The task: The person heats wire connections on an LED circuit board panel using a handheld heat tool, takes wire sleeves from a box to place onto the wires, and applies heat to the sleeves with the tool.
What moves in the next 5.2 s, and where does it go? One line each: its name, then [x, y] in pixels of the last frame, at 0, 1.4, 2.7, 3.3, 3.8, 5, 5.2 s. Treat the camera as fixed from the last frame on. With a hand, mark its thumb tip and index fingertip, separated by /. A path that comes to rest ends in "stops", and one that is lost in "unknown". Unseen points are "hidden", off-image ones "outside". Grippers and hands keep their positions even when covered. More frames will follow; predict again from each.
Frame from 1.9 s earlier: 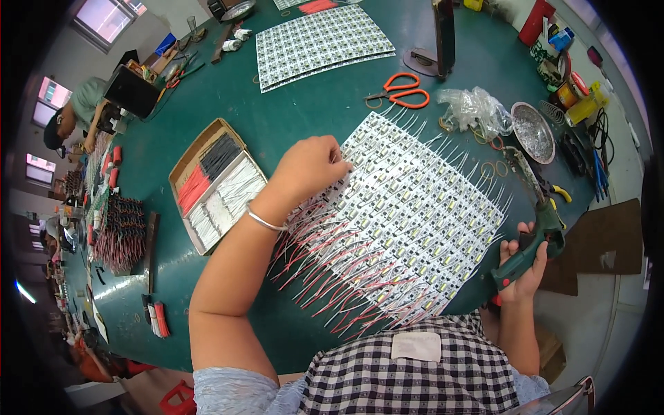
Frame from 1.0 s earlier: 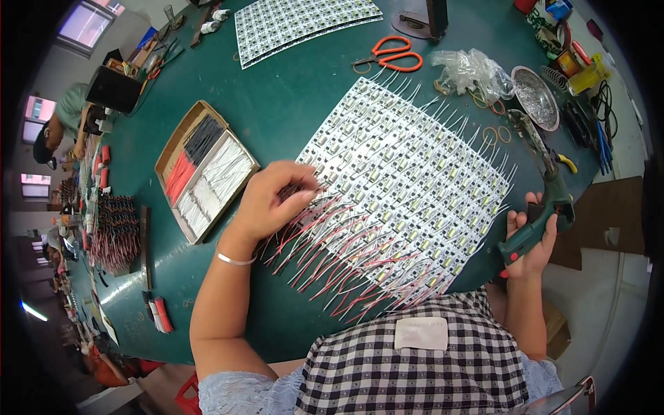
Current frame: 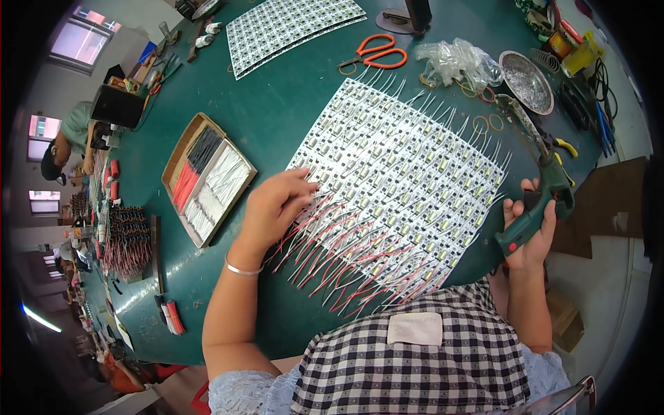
left hand: [308, 197]/[308, 191] [297, 211]/[289, 209] [428, 203]/[409, 190] [324, 304]/[329, 297] [445, 209]/[432, 202] [466, 243]/[460, 232] [434, 273]/[434, 268]

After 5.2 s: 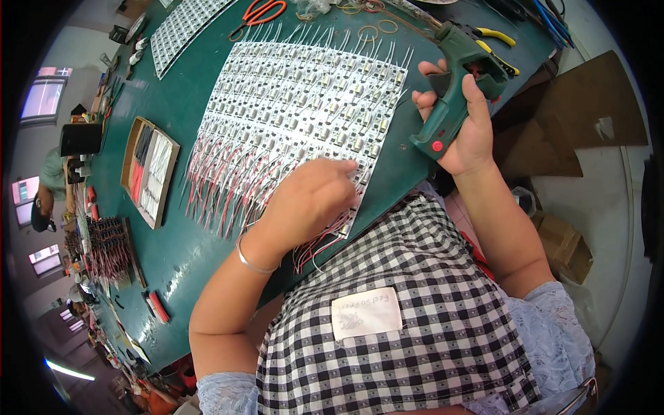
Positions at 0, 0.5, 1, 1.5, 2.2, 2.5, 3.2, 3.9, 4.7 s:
green soldering gun: [463, 57] [462, 51] [460, 51] [471, 56] outside outside outside outside outside
bunch of black wires: hidden hidden hidden hidden hidden hidden hidden [151, 129] [171, 100]
left hand: [354, 199]/[348, 192] [404, 211]/[396, 154] [302, 248]/[259, 208] [287, 156]/[248, 123] [180, 181]/[165, 164] [141, 139]/[139, 134] [154, 135]/[153, 133] [148, 133]/[148, 132] [167, 95]/[174, 93]
right hand: [472, 77]/[441, 63] [472, 75]/[440, 63] [472, 75]/[444, 65] [480, 79]/[453, 65] outside unknown

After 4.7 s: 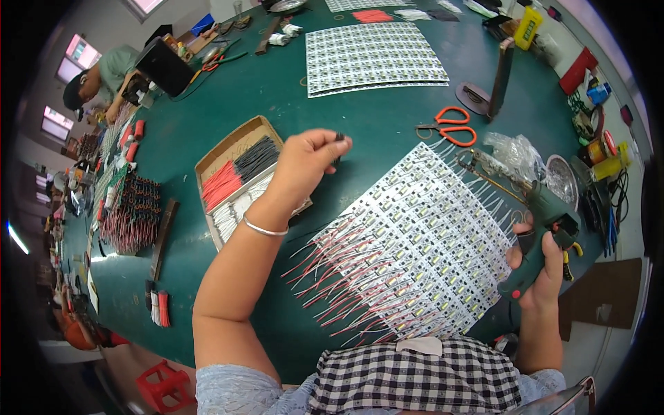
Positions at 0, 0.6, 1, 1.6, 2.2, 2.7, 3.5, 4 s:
green soldering gun: [546, 207] [427, 218] [521, 167] [490, 212] [461, 235] [452, 238] [497, 223] [478, 246]
bunch of black wires: [338, 145] [418, 273] [334, 202] hidden hidden hidden hidden [316, 204]
left hand: [340, 138]/[344, 140] [435, 290]/[431, 287] [349, 191]/[357, 184] [350, 202]/[358, 199] [356, 208]/[362, 206] [356, 208]/[363, 205] [355, 208]/[362, 205] [363, 217]/[372, 215]
right hand: [548, 232]/[536, 213] [424, 256]/[438, 203] [526, 197]/[507, 180] [482, 244]/[480, 208] [451, 266]/[453, 240] [442, 268]/[448, 234] [488, 254]/[483, 216] [467, 276]/[465, 256]

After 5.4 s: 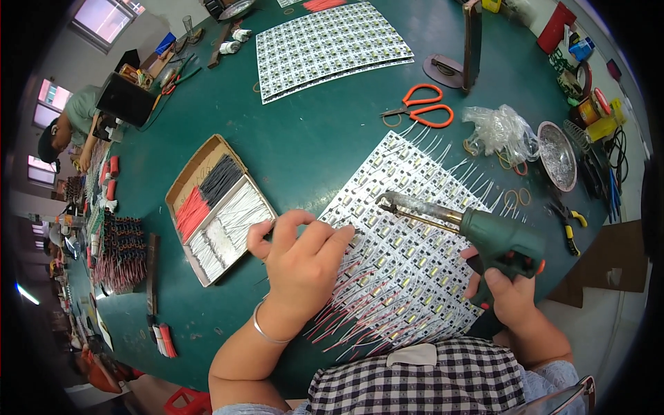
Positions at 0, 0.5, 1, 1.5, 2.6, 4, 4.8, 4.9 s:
green soldering gun: [496, 237] [469, 267] [453, 278] [486, 273] [599, 255] [476, 278] [498, 281] [499, 281]
left hand: [331, 239]/[344, 230] [344, 240]/[353, 234] [344, 240]/[352, 235] [343, 240]/[354, 234] [332, 240]/[340, 233] [355, 249]/[363, 244] stops
right hand: [483, 276]/[480, 239] [455, 302]/[457, 272] [446, 304]/[442, 281] [463, 303]/[462, 278] [574, 263]/[582, 238] [461, 312]/[461, 287] [479, 307]/[475, 275] [480, 308]/[478, 278]

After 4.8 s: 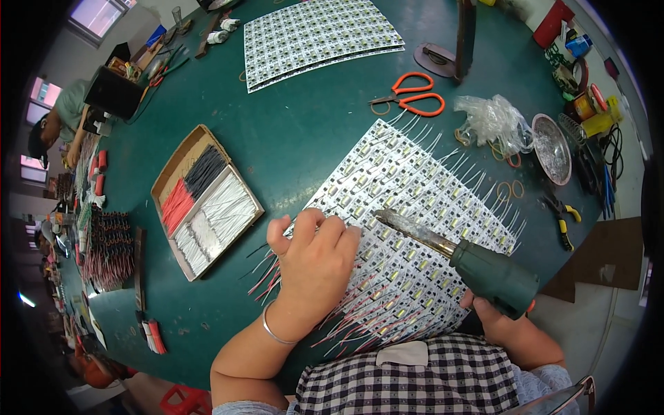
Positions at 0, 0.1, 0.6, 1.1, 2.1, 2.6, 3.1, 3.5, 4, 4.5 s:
green soldering gun: [490, 274] [491, 274] [486, 285] [473, 288] [496, 283] [511, 282] [509, 298] [489, 304] [478, 307] [515, 312]
left hand: [343, 242]/[350, 237] [344, 241]/[351, 235] [356, 250]/[365, 245] [356, 251]/[364, 246] [355, 250]/[363, 247] [371, 261]/[382, 259] [363, 263]/[373, 258] stops
right hand: [470, 300]/[466, 267] [471, 301]/[469, 270] [468, 311]/[465, 287] [460, 312]/[454, 293] [469, 310]/[467, 286] [492, 310]/[486, 275] [487, 319]/[484, 297] [469, 325]/[465, 298] [464, 321]/[456, 302] [492, 323]/[487, 304]

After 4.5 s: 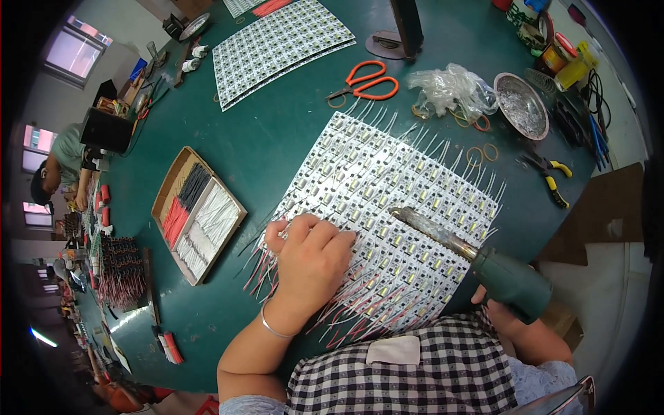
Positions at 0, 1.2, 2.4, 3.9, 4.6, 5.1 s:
green soldering gun: [507, 279] [476, 290] [504, 300] [505, 309] [496, 311] [489, 310]
left hand: [344, 248]/[349, 240] [357, 254]/[366, 249] [369, 262]/[379, 252] [372, 261]/[378, 257] [383, 265]/[393, 262] [386, 265]/[395, 264]
right hand: [484, 294]/[475, 274] [463, 306]/[453, 288] [482, 314]/[473, 296] [477, 318]/[474, 301] [475, 319]/[469, 304] [472, 325]/[471, 304]

